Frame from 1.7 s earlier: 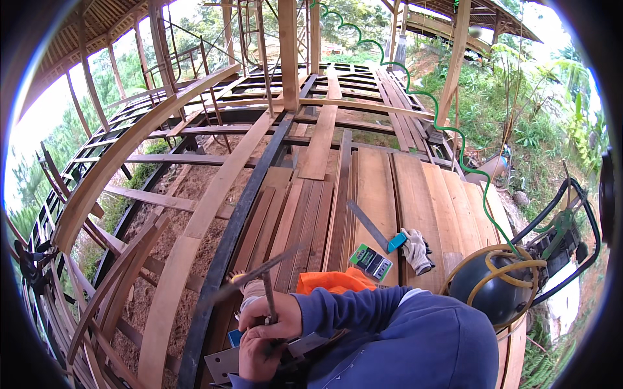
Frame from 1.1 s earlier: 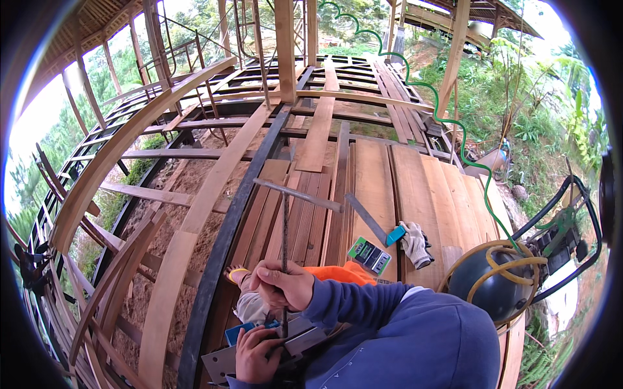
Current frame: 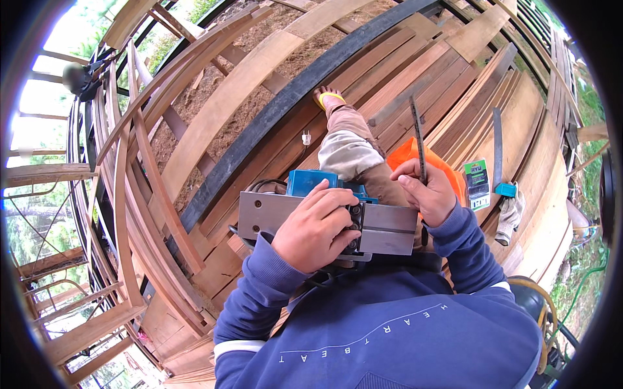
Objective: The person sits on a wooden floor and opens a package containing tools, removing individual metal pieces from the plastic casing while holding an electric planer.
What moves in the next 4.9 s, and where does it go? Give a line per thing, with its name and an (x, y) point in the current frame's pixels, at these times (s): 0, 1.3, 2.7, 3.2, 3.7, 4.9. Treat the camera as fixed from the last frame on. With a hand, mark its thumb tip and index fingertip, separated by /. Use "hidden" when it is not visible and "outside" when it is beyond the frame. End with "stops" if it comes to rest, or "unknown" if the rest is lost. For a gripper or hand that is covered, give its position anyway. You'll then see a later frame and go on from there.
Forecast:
metal T-handle socket wrench: (420, 144) (367, 142) (390, 138) (382, 136) (366, 154) (286, 159)
blue and silver electric planer: (326, 222) (332, 219) (323, 213) (325, 216) (308, 238) (281, 214)
left hand: (352, 233)/(357, 222) (350, 238)/(344, 225) (367, 230)/(363, 214) (367, 233)/(360, 214) (348, 260)/(338, 250) (311, 224)/(312, 220)
right hand: (403, 178)/(395, 179) (376, 183)/(373, 180) (388, 175)/(384, 173) (384, 174)/(380, 171) (371, 200)/(367, 193) (317, 176)/(307, 176)

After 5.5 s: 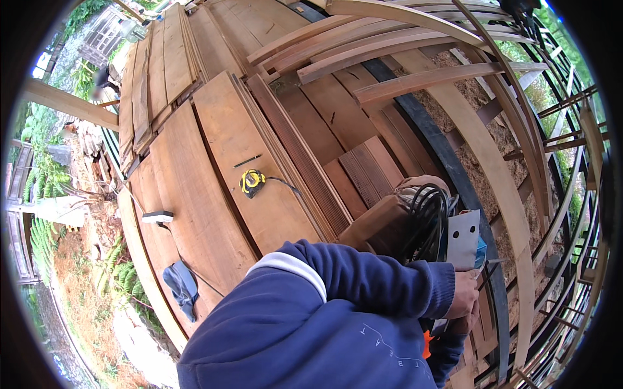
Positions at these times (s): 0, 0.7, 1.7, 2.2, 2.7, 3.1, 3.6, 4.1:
metal T-handle socket wrench: (484, 279) (490, 276) (487, 292) (485, 300) (491, 329) (497, 337) (489, 343) (489, 336)
blue and silver electric planer: (461, 261) (470, 259) (455, 278) (429, 268) (460, 297) (468, 299) (465, 300) (461, 293)
left hand: (463, 292)/(466, 285) (469, 305)/(472, 298) (271, 204)/(264, 198) (408, 221)/(414, 210) (456, 313)/(471, 310) (464, 308)/(473, 321) (464, 307)/(472, 315) (468, 309)/(472, 310)
right hand: (472, 301)/(468, 287) (471, 292)/(467, 282) (467, 306)/(466, 297) (462, 309)/(461, 303) (470, 329)/(470, 324) (478, 334)/(478, 330) (472, 337)/(473, 332) (471, 331)/(473, 326)

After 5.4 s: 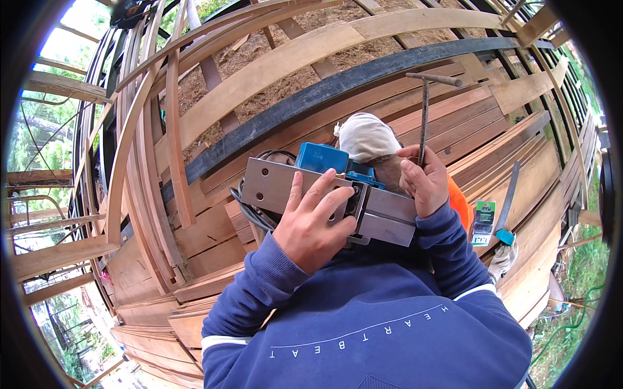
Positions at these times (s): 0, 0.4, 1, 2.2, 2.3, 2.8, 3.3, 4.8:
metal T-handle socket wrench: (423, 124) (423, 123) (420, 123) (418, 122) (417, 122) (417, 121) (415, 121) (419, 96)
left hand: (339, 230)/(342, 225) (345, 230)/(353, 190) (348, 229)/(365, 179) (360, 184)/(361, 179) (361, 183)/(361, 178) (359, 180)/(364, 174) (344, 200)/(366, 189) (332, 203)/(349, 180)
right hand: (404, 163)/(401, 154) (403, 162)/(400, 153) (402, 162)/(398, 153) (401, 162)/(397, 154) (401, 162)/(396, 154) (400, 162)/(395, 153) (399, 162)/(395, 153) (398, 125)/(396, 125)

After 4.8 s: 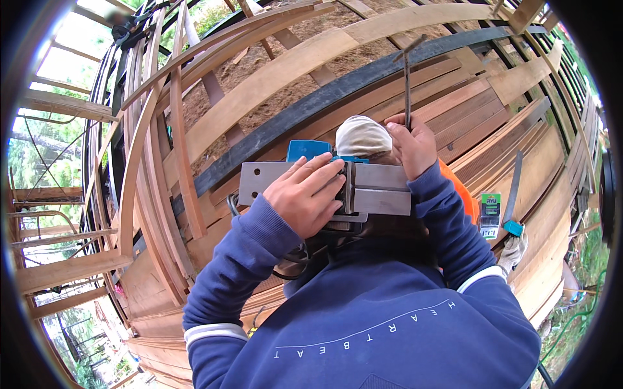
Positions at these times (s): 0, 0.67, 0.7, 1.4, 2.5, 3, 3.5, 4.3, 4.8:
metal T-handle socket wrench: (408, 93) (405, 89) (405, 89) (403, 92) (398, 94) (393, 96) stops
left hand: (331, 203)/(345, 181) (336, 207)/(342, 181) (337, 208)/(342, 180) (342, 208)/(351, 172) (338, 175)/(347, 176) (337, 176)/(339, 180) (334, 178)/(339, 179) (343, 180)/(346, 181) (340, 201)/(366, 167)
right hand: (390, 124)/(389, 124) (389, 120)/(388, 120) (389, 120)/(388, 120) (389, 121)/(388, 123) (384, 124)/(383, 125) (382, 128)/(379, 128) stops

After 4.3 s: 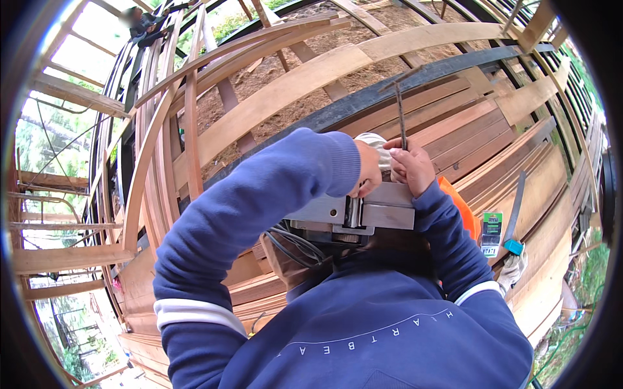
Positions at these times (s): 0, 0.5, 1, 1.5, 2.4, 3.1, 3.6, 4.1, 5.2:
metal T-handle socket wrench: (401, 118) (399, 117) (397, 117) (395, 118) (393, 118) (394, 118) (393, 119) (400, 120) (405, 140)
left hand: (350, 193)/(353, 194) (347, 212)/(373, 181) (338, 189)/(358, 187) (347, 196)/(351, 200) (344, 196)/(354, 196) (350, 201)/(359, 203) (361, 196)/(367, 197) (341, 219)/(346, 179) (349, 200)/(351, 191)
right hand: (392, 150)/(386, 148) (390, 149)/(385, 147) (387, 148)/(382, 147) (387, 150)/(381, 148) (386, 150)/(380, 148) (386, 151)/(380, 148) (385, 150)/(380, 148) (387, 153)/(385, 150) (395, 173)/(399, 164)

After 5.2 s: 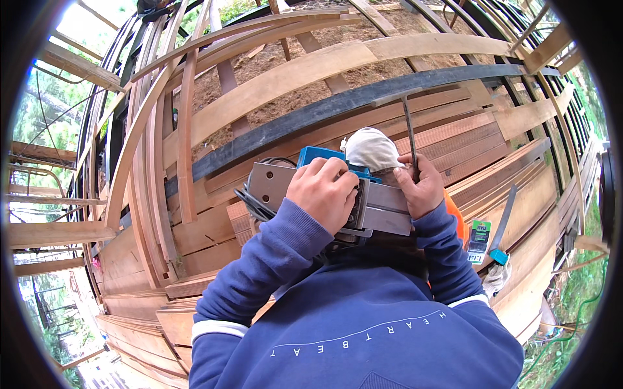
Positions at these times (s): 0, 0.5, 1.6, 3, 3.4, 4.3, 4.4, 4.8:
metal T-handle socket wrench: (411, 139) (408, 140) (405, 140) hidden (403, 139) (390, 138) (388, 137) (381, 134)
left hand: (351, 191)/(354, 183) (351, 190)/(352, 184) (356, 228)/(370, 181) (351, 229)/(384, 194) (358, 186)/(373, 182) (354, 180)/(359, 178) (355, 181)/(358, 179) (344, 172)/(348, 171)

